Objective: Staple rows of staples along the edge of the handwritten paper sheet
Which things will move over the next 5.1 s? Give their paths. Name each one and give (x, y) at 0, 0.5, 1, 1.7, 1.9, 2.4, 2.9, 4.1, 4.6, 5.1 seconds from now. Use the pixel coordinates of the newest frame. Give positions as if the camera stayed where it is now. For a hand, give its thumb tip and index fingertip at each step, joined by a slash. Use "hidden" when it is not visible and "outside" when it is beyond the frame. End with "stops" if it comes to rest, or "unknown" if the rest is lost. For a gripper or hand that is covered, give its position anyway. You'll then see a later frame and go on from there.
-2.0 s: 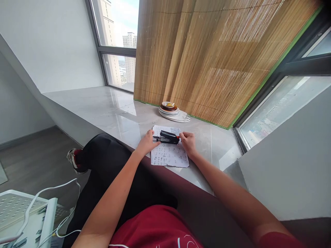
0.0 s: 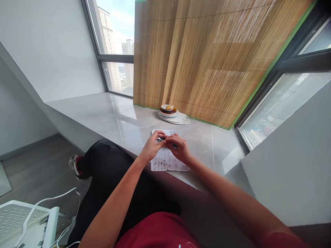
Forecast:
black stapler with orange button: (167, 141) (169, 142) (169, 142) (164, 141) (164, 140) (164, 139) (164, 139) (163, 142) (164, 144) (173, 146)
handwritten paper sheet: (169, 152) (169, 152) (169, 152) (169, 152) (169, 152) (169, 152) (169, 152) (169, 152) (169, 152) (178, 157)
left hand: (168, 140)/(165, 135) (148, 137)/(150, 136) (147, 131)/(151, 126) (145, 133)/(148, 130) (145, 133)/(147, 132) (151, 138)/(156, 136) (153, 140)/(155, 140) (155, 140)/(153, 137) (148, 135)/(148, 136) (146, 135)/(148, 136)
right hand: (164, 144)/(163, 144) (187, 135)/(186, 135) (187, 131)/(186, 131) (166, 143)/(162, 137) (165, 142)/(162, 136) (166, 141)/(162, 135) (166, 141)/(162, 135) (164, 142)/(160, 136) (163, 146)/(163, 143) (172, 133)/(175, 132)

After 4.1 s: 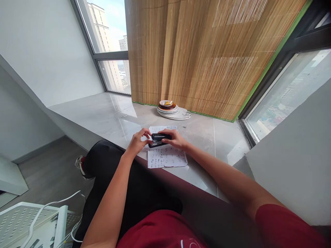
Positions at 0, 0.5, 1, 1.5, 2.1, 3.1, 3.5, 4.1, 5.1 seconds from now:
black stapler with orange button: (161, 140) (163, 142) (174, 142) (174, 142) (162, 139) (194, 138) (189, 140) (185, 138) (182, 138)
handwritten paper sheet: (167, 148) (167, 148) (177, 154) (153, 146) (164, 150) (163, 148) (166, 147) (163, 148) (163, 149)
left hand: (153, 138)/(150, 135) (146, 133)/(146, 134) (143, 133)/(146, 134) (126, 132)/(128, 131) (149, 139)/(153, 136) (164, 142)/(166, 138) (174, 151)/(181, 145) (175, 154)/(182, 147) (176, 154)/(181, 148)
right hand: (161, 139)/(157, 133) (161, 144)/(161, 140) (172, 130)/(175, 128) (147, 129)/(149, 124) (161, 130)/(163, 125) (195, 140)/(190, 134) (191, 143)/(184, 138) (180, 140)/(177, 135) (179, 140)/(173, 139)

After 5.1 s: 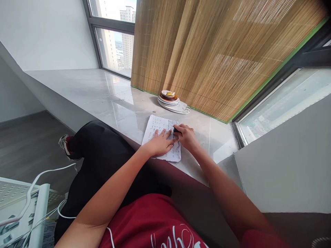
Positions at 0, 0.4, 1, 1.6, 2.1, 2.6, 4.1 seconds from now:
black stapler with orange button: (179, 132) (179, 133) (181, 133) (184, 122) (168, 129) (169, 131) (171, 129)
left hand: (173, 145)/(178, 140) (173, 145)/(178, 140) (172, 145)/(177, 139) (169, 136)/(172, 129) (150, 125)/(154, 125) (150, 124)/(154, 124) (147, 119)/(148, 117)
right hand: (177, 132)/(172, 130) (177, 133)/(172, 132) (179, 136)/(176, 128) (185, 126)/(185, 123) (171, 128)/(171, 125) (182, 127)/(184, 135) (172, 130)/(174, 127)

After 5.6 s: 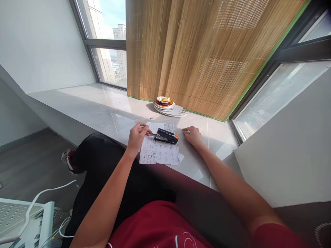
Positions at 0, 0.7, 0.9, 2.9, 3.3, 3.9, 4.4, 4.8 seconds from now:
left hand: (150, 125)/(148, 128) (147, 129)/(145, 132) (145, 129)/(144, 130) (146, 122)/(151, 119) (145, 121)/(152, 119) (146, 118)/(149, 119) (144, 116)/(146, 116) (152, 125)/(152, 127)

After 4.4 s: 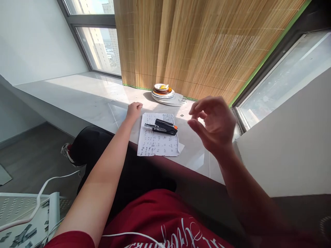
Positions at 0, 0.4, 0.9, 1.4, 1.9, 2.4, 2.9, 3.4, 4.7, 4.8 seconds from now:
left hand: (141, 107)/(143, 106) (149, 116)/(149, 118) (152, 125)/(152, 124) (150, 125)/(152, 122) (146, 117)/(147, 115) (149, 123)/(152, 120) (150, 126)/(153, 126) (146, 129)/(149, 129) (146, 123)/(151, 123) (146, 123)/(150, 121)
right hand: (186, 120)/(195, 119) (171, 113)/(173, 120) (163, 121)/(168, 127) (164, 121)/(167, 126) (165, 120)/(167, 126) (166, 121)/(166, 124) (166, 121)/(166, 124) (163, 129)/(163, 120) stops

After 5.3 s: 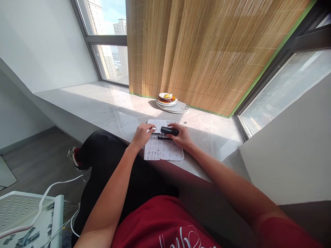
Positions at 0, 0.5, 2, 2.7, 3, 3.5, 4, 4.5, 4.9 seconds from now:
black stapler with orange button: (169, 133) (169, 131) (169, 132) (185, 132) (182, 132) (178, 131) (178, 131) (176, 132) (182, 131)
left hand: (154, 129)/(156, 128) (156, 132)/(158, 131) (160, 134)/(159, 130) (169, 146)/(174, 139) stops
right hand: (167, 134)/(167, 127) (167, 133)/(168, 126) (167, 134)/(168, 126) (182, 134)/(180, 130) (178, 134)/(177, 129) (178, 133)/(173, 127) (178, 132)/(173, 128) (178, 132)/(174, 134) (181, 132)/(177, 126)

